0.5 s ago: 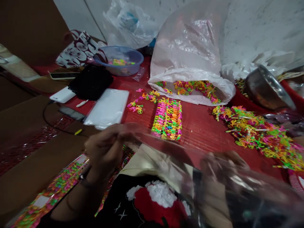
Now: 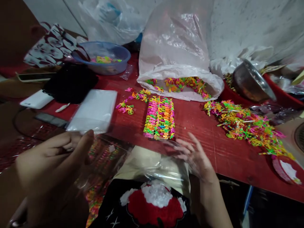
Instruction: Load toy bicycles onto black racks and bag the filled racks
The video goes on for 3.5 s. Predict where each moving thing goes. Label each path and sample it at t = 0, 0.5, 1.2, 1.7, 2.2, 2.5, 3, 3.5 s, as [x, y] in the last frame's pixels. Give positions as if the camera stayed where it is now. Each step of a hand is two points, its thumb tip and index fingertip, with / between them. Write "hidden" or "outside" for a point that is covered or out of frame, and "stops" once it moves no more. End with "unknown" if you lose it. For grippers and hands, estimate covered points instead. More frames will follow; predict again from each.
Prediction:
black rack filled with colorful toy bicycles: [160, 118] [160, 118] [160, 118] [160, 118] [160, 118] [160, 118] [155, 140] [164, 126]
clear plastic bag: [138, 158] [142, 157] [162, 161] [162, 162] [156, 151] [155, 152] [150, 168] [162, 149]
right hand: [197, 167]/[188, 132] [178, 148]/[176, 157] [173, 153]/[163, 158] [206, 163]/[192, 164] [176, 122]/[176, 125] [172, 127]/[173, 129] [167, 165]/[166, 166] [180, 138]/[177, 137]

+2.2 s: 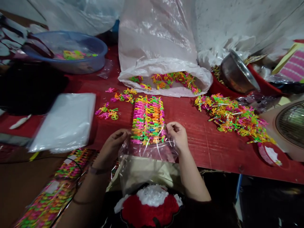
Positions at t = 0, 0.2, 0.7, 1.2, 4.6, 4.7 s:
black rack filled with colorful toy bicycles: [148, 120] [148, 120] [146, 146] [154, 130] hidden [159, 152]
clear plastic bag: [147, 161] [146, 162] [142, 180] [154, 158] hidden [162, 162]
small white paper label: hidden hidden hidden hidden [275, 129] [230, 123]
right hand: [166, 125]/[167, 127] [163, 130]/[164, 132] [161, 173]/[160, 174] [172, 143]/[169, 141] [270, 133]/[269, 129] [236, 128]/[233, 123]

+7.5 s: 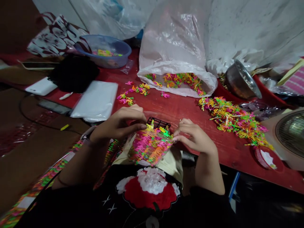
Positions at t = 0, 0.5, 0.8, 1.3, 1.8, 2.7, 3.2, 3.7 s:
black rack filled with colorful toy bicycles: [151, 142] [154, 145] [149, 146] [136, 152] [102, 150] [70, 202] [63, 213] hidden
clear plastic bag: [151, 141] [155, 141] [153, 138] [137, 149] [105, 138] [47, 215] outside hidden
left hand: [147, 127]/[144, 130] [149, 134]/[145, 137] [138, 127]/[137, 129] [119, 142]/[118, 142] [74, 156]/[61, 160] unknown
right hand: [173, 140]/[175, 140] [188, 148]/[187, 150] [190, 139]/[190, 140] [163, 168]/[167, 166] [153, 109]/[154, 105] [134, 129]/[137, 127] [134, 130]/[133, 127] [133, 131]/[133, 128]

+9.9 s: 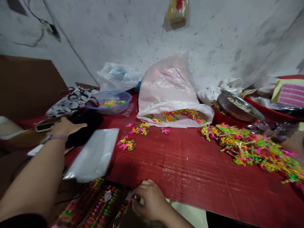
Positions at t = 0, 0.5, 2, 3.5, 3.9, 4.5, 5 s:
black slotted plastic rack: hidden [162, 161] [188, 178] [183, 176] [187, 177] stops
yellow and pink toy bicycle: hidden hidden hidden [189, 153] [175, 183] [171, 189] [171, 188]
right hand: [134, 203]/[130, 200] [187, 168]/[183, 167] [224, 158]/[222, 162] [189, 159]/[191, 159] [170, 185]/[169, 183] [172, 194]/[167, 191] [166, 186]/[169, 173]

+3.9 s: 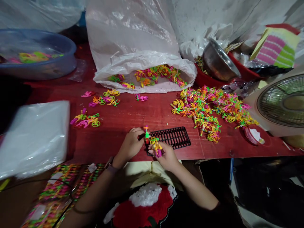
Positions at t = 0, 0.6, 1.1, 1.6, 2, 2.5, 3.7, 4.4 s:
green and pink toy bicycle: [147, 135] [147, 135] [147, 135] [148, 134] [147, 135] [141, 137] [144, 137] [144, 136]
yellow and pink toy bicycle: [156, 148] [152, 153] [151, 153] [152, 154] [152, 154] [143, 157] [146, 159] [145, 158]
green and yellow toy bicycle: hidden hidden hidden hidden hidden [167, 119] [150, 137] [148, 137]
left hand: [145, 136]/[148, 138] [145, 136]/[147, 138] [144, 136]/[147, 139] [144, 136]/[147, 139] [144, 137]/[147, 139] [139, 142]/[142, 139] [142, 157]/[146, 155] [143, 157]/[146, 156]
right hand: [150, 151]/[149, 149] [153, 156]/[148, 155] [146, 152]/[149, 141] [149, 155]/[149, 148] [165, 140]/[156, 136] [171, 114]/[167, 111] [150, 140]/[149, 139] [189, 117]/[185, 113]

